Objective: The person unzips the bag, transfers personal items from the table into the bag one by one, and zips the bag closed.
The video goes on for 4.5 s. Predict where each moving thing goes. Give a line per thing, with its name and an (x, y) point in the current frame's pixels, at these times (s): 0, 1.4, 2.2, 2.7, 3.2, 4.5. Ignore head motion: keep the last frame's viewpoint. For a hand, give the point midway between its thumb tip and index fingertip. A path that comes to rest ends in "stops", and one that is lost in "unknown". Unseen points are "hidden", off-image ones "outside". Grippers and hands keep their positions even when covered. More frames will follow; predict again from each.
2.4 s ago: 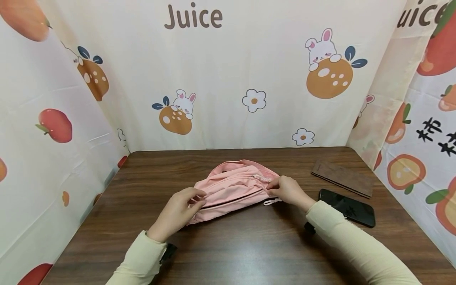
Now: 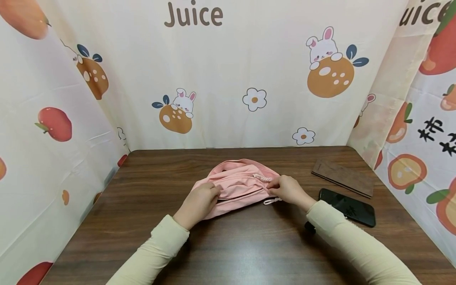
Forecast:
right hand: (268, 191) (268, 190) (281, 179) (312, 160) (334, 154) (352, 171)

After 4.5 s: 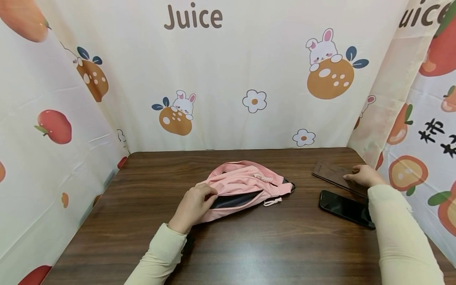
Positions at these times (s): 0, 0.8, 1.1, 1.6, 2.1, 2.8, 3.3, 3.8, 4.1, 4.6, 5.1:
brown leather wallet: (343, 179) (343, 179) (343, 179) (343, 176) (342, 171) (334, 158) (325, 163) (314, 169) (311, 175) (297, 191) (282, 210)
right hand: (353, 172) (354, 175) (354, 177) (355, 170) (353, 162) (346, 152) unknown

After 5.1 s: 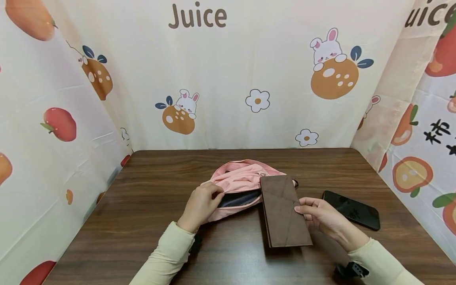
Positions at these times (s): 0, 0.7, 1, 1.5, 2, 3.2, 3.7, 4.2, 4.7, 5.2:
brown leather wallet: (285, 210) (272, 227) (264, 227) (257, 221) (254, 210) (250, 207) (249, 207) (244, 203) (240, 201) (234, 201)
right hand: (298, 209) (282, 224) (275, 224) (268, 218) (265, 210) (265, 213) (266, 218) (257, 211) (248, 204) (239, 203)

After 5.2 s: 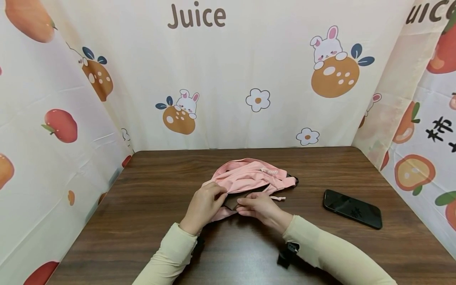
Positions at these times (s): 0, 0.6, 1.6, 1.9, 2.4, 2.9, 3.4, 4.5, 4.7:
left hand: (226, 196) (227, 196) (227, 197) (228, 198) (229, 201) (220, 190) (209, 196) (209, 204) (209, 204)
right hand: (240, 203) (228, 199) (228, 202) (235, 203) (244, 203) (244, 199) (230, 203) (201, 232) (202, 234)

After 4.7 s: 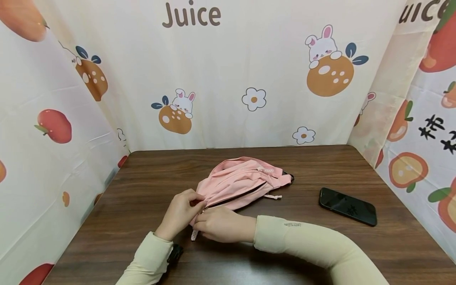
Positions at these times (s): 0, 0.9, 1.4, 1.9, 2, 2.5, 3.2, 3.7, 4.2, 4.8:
right hand: (198, 233) (199, 238) (198, 232) (211, 219) (215, 217) (231, 209) (233, 205) (245, 200) (261, 193) (280, 187)

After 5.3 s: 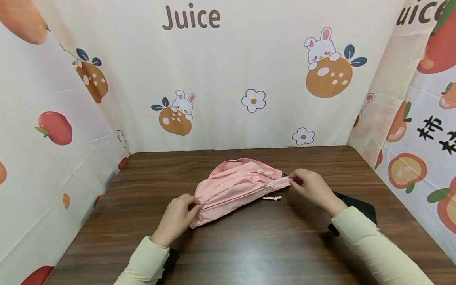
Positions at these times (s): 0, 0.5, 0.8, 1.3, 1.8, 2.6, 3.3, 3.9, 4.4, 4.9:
left hand: (200, 209) (198, 209) (199, 209) (199, 209) (200, 209) (217, 197) (247, 186) (266, 171) (272, 172) (267, 178)
right hand: (290, 182) (295, 183) (293, 188) (291, 198) (289, 199) (278, 185) (268, 190) (268, 190) (269, 194) (267, 190)

